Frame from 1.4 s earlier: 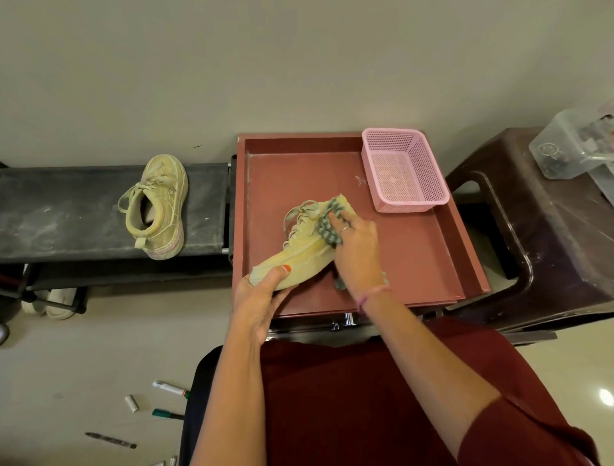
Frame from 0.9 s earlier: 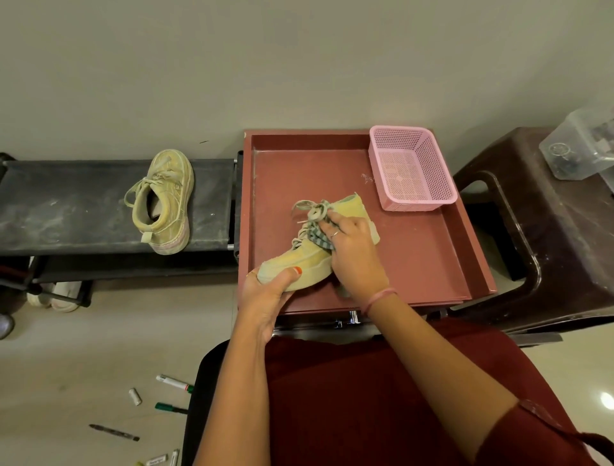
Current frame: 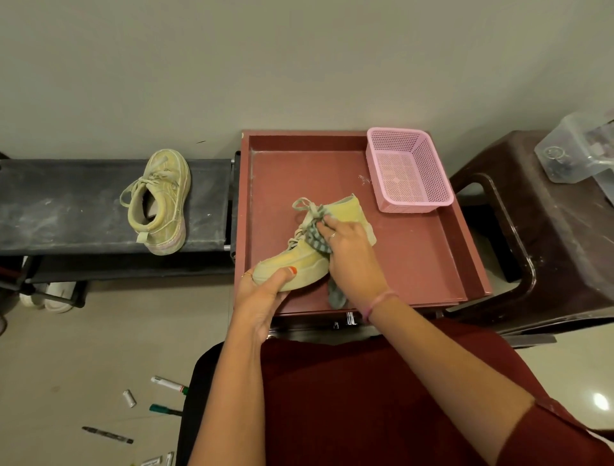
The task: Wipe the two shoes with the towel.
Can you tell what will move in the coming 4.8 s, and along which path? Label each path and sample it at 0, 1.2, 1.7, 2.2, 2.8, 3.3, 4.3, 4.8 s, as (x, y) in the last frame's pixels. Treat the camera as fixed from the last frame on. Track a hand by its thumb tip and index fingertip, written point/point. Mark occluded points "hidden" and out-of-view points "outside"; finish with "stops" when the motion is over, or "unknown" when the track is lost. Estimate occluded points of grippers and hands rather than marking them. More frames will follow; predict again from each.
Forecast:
pale yellow sneaker: (309, 250) (315, 246) (314, 245) (315, 241) (316, 237) (312, 245) (318, 246) (317, 243)
green checked towel: (320, 239) (347, 262) (339, 257) (344, 261) (322, 285) (317, 222) (340, 214) (339, 256)
right hand: (336, 247)/(323, 220) (353, 247)/(350, 225) (345, 250)/(344, 225) (356, 264)/(344, 238) (333, 280)/(326, 254) (338, 229)/(325, 207) (360, 221)/(347, 195) (354, 258)/(344, 230)

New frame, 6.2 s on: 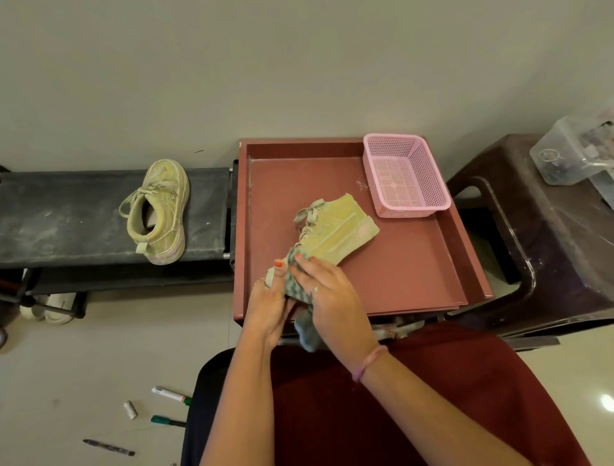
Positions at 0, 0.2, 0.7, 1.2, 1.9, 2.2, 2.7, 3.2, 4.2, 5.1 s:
green checked towel: (299, 288) (337, 286) (347, 272) (342, 268) (333, 268) (370, 244) (354, 245) (335, 280) (326, 264) (327, 256)
left hand: (281, 259)/(303, 266) (288, 259)/(301, 264) (296, 267)/(301, 270) (299, 272)/(304, 273) (302, 275)/(304, 278) (300, 276)/(300, 280) (300, 277)/(301, 284) (303, 280)/(303, 282) (306, 282)/(299, 278) (299, 265)/(283, 263)
right hand: (303, 289)/(292, 267) (357, 284)/(341, 255) (363, 277)/(350, 245) (357, 264)/(351, 242) (351, 270)/(340, 238) (390, 236)/(378, 212) (375, 246)/(364, 222) (353, 275)/(335, 251) (340, 263)/(319, 253) (343, 265)/(329, 240)

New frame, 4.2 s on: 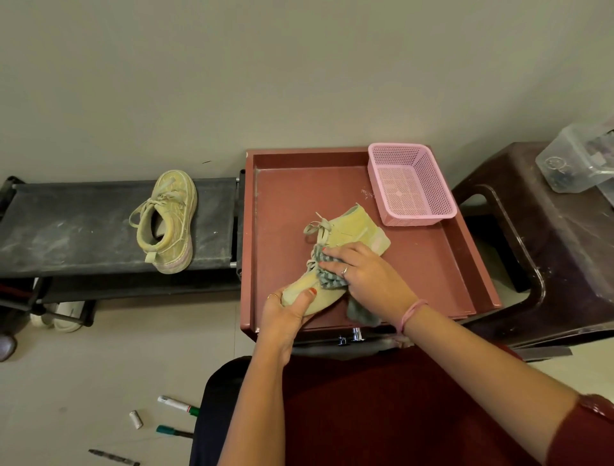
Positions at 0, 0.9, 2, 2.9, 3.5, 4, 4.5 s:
pale yellow sneaker: (336, 253) (325, 246) (341, 255) (353, 266) (336, 261) (334, 272) (329, 259)
green checked towel: (332, 273) (333, 265) (418, 300) (409, 239) (384, 282) (375, 247) (370, 288)
left hand: (313, 291)/(306, 287) (305, 273)/(289, 271) (280, 263)/(295, 263) (355, 268)/(367, 268) (341, 274)/(362, 264) (357, 283)/(345, 276) (337, 302)/(354, 282)
right hand: (347, 272)/(325, 262) (349, 273)/(335, 249) (404, 267)/(411, 251) (401, 254)/(396, 225) (371, 301)/(361, 266) (384, 255)/(379, 231) (350, 313)/(343, 285)

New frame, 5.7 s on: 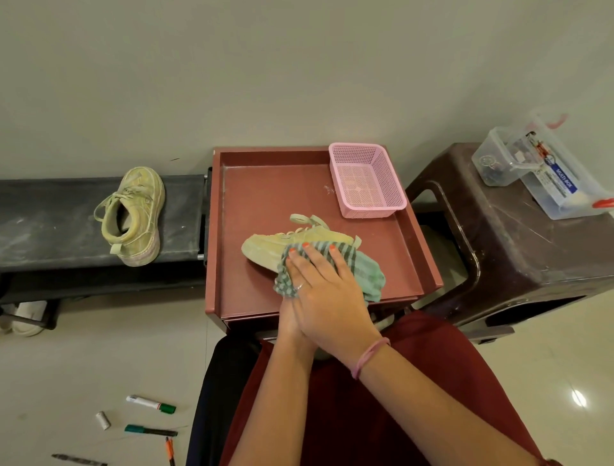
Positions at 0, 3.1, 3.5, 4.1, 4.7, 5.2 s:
pale yellow sneaker: (297, 245) hidden hidden (281, 253) (269, 258) (264, 253)
green checked towel: (328, 266) hidden (317, 268) (314, 271) (298, 249) (265, 265)

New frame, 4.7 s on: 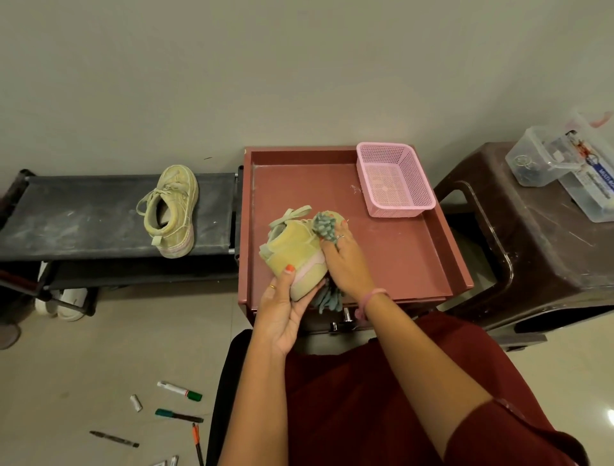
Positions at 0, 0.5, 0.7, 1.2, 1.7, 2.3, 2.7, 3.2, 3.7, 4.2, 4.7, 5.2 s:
pale yellow sneaker: (300, 253) (294, 247) (294, 250) (288, 248) (288, 248) (286, 242) (298, 246) (240, 210) (207, 182) (210, 194) (212, 203) (212, 203)
green checked towel: (327, 245) (297, 259) (322, 244) (301, 247) (332, 252) (289, 262) (341, 285) (353, 253) (337, 243) (327, 244) (327, 242) (328, 248)
left hand: (291, 266)/(298, 260) (288, 265)/(298, 263) (292, 266)/(296, 266) (285, 266)/(294, 264) (287, 266)/(294, 266) (277, 267)/(295, 261) (303, 256)/(299, 260) (248, 244)/(232, 246) (220, 209)/(196, 212) (225, 226)/(197, 224) (205, 256)/(158, 235) (167, 274)/(158, 226)
right hand: (324, 234)/(317, 221) (303, 266)/(303, 238) (324, 233)/(322, 225) (302, 256)/(301, 236) (331, 214)/(328, 225) (287, 277)/(288, 243) (353, 255)/(338, 252) (368, 219)/(351, 219) (351, 212)/(334, 214) (341, 216)/(325, 218) (339, 213)/(325, 216) (342, 219)/(329, 220)

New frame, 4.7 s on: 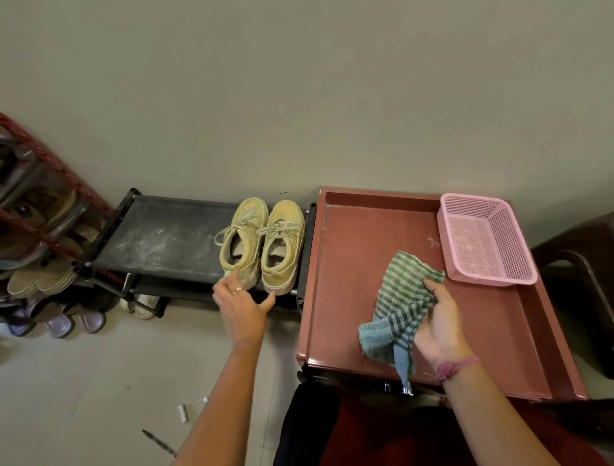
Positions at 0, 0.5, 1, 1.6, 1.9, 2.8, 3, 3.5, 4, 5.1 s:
pale yellow sneaker: (244, 242) (244, 242) (237, 241) (264, 259) (364, 307) (410, 311) (408, 311) (408, 313) (400, 304) (429, 305)
green checked towel: (400, 310) (400, 315) (405, 315) (435, 325) (475, 348) (474, 366) (454, 327) (453, 343) (448, 350) (485, 360)
left hand: (269, 296)/(231, 270) (232, 306)/(231, 260) (234, 291)/(221, 253) (275, 317)/(261, 239) (372, 386)/(368, 292) (444, 380)/(406, 284) (454, 380)/(416, 284) (441, 374)/(419, 290) (425, 358)/(402, 282) (470, 370)/(441, 281)
right hand: (419, 281)/(400, 278) (420, 287)/(404, 282) (424, 286)/(409, 280) (466, 291)/(442, 282) (513, 311)/(479, 297) (476, 329)/(451, 321) (446, 343)/(428, 311) (447, 312)/(434, 323) (429, 314)/(412, 320) (482, 357)/(466, 327)

